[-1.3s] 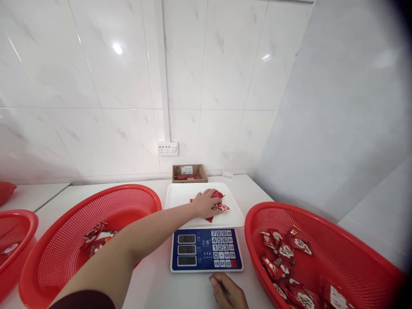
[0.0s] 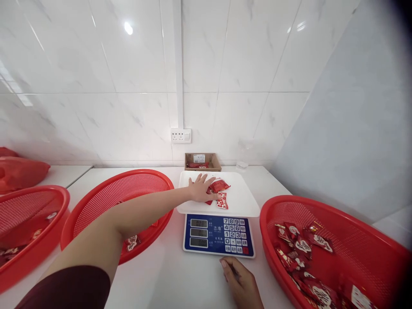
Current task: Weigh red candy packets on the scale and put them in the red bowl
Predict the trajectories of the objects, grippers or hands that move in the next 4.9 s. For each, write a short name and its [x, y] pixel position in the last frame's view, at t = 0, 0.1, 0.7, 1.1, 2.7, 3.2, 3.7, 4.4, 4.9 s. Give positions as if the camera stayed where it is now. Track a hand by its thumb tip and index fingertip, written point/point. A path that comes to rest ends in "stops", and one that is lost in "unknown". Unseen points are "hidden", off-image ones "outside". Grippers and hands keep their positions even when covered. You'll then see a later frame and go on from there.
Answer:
small red candy packet with white label: hidden hidden hidden [206, 196] [205, 195] [205, 195] [205, 195] [206, 196] [198, 188]
dark red candy packet with white emblem: hidden hidden hidden [206, 187] [213, 192] stops
large red plastic basket: [118, 215] [118, 215] [118, 215] [118, 215] [71, 266] [58, 260] [49, 240] [38, 217] [38, 217]
round red plastic basket: [26, 230] [26, 230] [26, 230] [26, 230] [37, 204] [108, 182] [115, 183] [124, 185] [124, 185]
left hand: [222, 197]/[216, 177] [226, 201]/[221, 179] [222, 205]/[222, 183] [210, 195]/[209, 180] [69, 206]/[81, 214] [88, 195]/[90, 205] unknown

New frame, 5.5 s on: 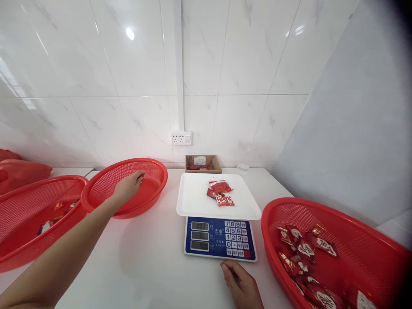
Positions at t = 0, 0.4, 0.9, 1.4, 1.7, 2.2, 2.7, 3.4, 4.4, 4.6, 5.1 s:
small red candy packet with white label: [160, 193] [134, 196] stops
red and white floral candy packet: [225, 200] [225, 200] [224, 201] [223, 227] [234, 249] [229, 242] [227, 241] [225, 244] [227, 247] stops
left hand: [143, 176]/[145, 173] [182, 188]/[185, 181] [221, 201]/[222, 204] [215, 219]/[213, 230] [224, 249]/[222, 260] [222, 240]/[216, 242] [216, 235]/[213, 242] [219, 239]/[215, 243] [228, 255]/[226, 247] [226, 249]/[228, 241] [227, 256]/[223, 234]
right hand: [222, 266]/[219, 270] [223, 266]/[220, 269] [223, 266]/[220, 271] [225, 264]/[220, 263] [234, 249]/[228, 247] [233, 247]/[228, 251] [232, 248]/[230, 258] [227, 250]/[228, 262] [231, 253]/[227, 258] [240, 251]/[232, 241] [229, 251]/[224, 256]

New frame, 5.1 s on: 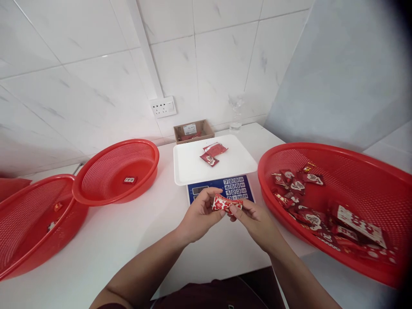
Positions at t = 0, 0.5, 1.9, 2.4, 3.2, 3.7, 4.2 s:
red and white floral candy packet: [227, 204] [223, 214] [216, 203] [216, 203] [210, 195] [208, 182] [212, 187]
left hand: [228, 211]/[222, 193] [224, 205]/[221, 188] [212, 198]/[213, 194] [208, 195]/[208, 192] [198, 188]/[200, 182] [187, 177]/[185, 162] [186, 179]/[181, 161]
right hand: [230, 206]/[226, 210] [227, 215]/[225, 217] [225, 206]/[226, 212] [226, 205]/[226, 212] unknown

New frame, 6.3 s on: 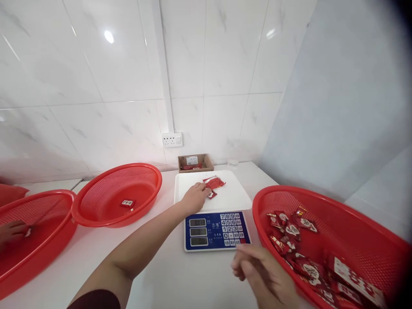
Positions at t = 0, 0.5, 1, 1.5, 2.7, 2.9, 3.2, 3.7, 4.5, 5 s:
dark red candy packet with white emblem: [210, 194] [195, 192] [176, 185] hidden [144, 196] stops
larger red candy packet with yellow lettering: [215, 182] [215, 182] [215, 182] [215, 182] [211, 229] [207, 228] [212, 224] [208, 223] [207, 214] [208, 216]
left hand: [205, 195]/[212, 192] [192, 190]/[196, 192] [171, 181]/[172, 180] [166, 185]/[168, 182] [212, 224]/[213, 225] [205, 214]/[210, 220] [209, 220]/[210, 228] [211, 221]/[211, 226] [214, 223]/[222, 228] [214, 226]/[225, 229]
right hand: [237, 258]/[230, 250] [214, 257]/[211, 255] [213, 262]/[210, 258] [214, 259]/[210, 258] [226, 218]/[219, 225] [218, 224]/[213, 234] [215, 227]/[215, 245] [211, 232]/[211, 247] [219, 218]/[218, 228] [218, 222]/[217, 234]

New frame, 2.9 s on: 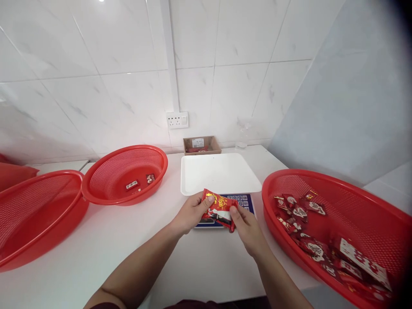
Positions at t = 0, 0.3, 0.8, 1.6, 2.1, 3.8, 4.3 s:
larger red candy packet with yellow lettering: [219, 209] [224, 206] [220, 205] [219, 195] [220, 198] [140, 189] [140, 189]
left hand: [216, 196]/[220, 202] [219, 202]/[219, 208] [222, 203]/[221, 207] [226, 205]/[233, 209] [226, 208]/[236, 211] [187, 183]/[184, 166] [224, 191]/[222, 174]
right hand: [228, 206]/[222, 215] [225, 209]/[224, 225] [222, 213]/[220, 226] [230, 200]/[227, 209] [229, 204]/[227, 215] unknown

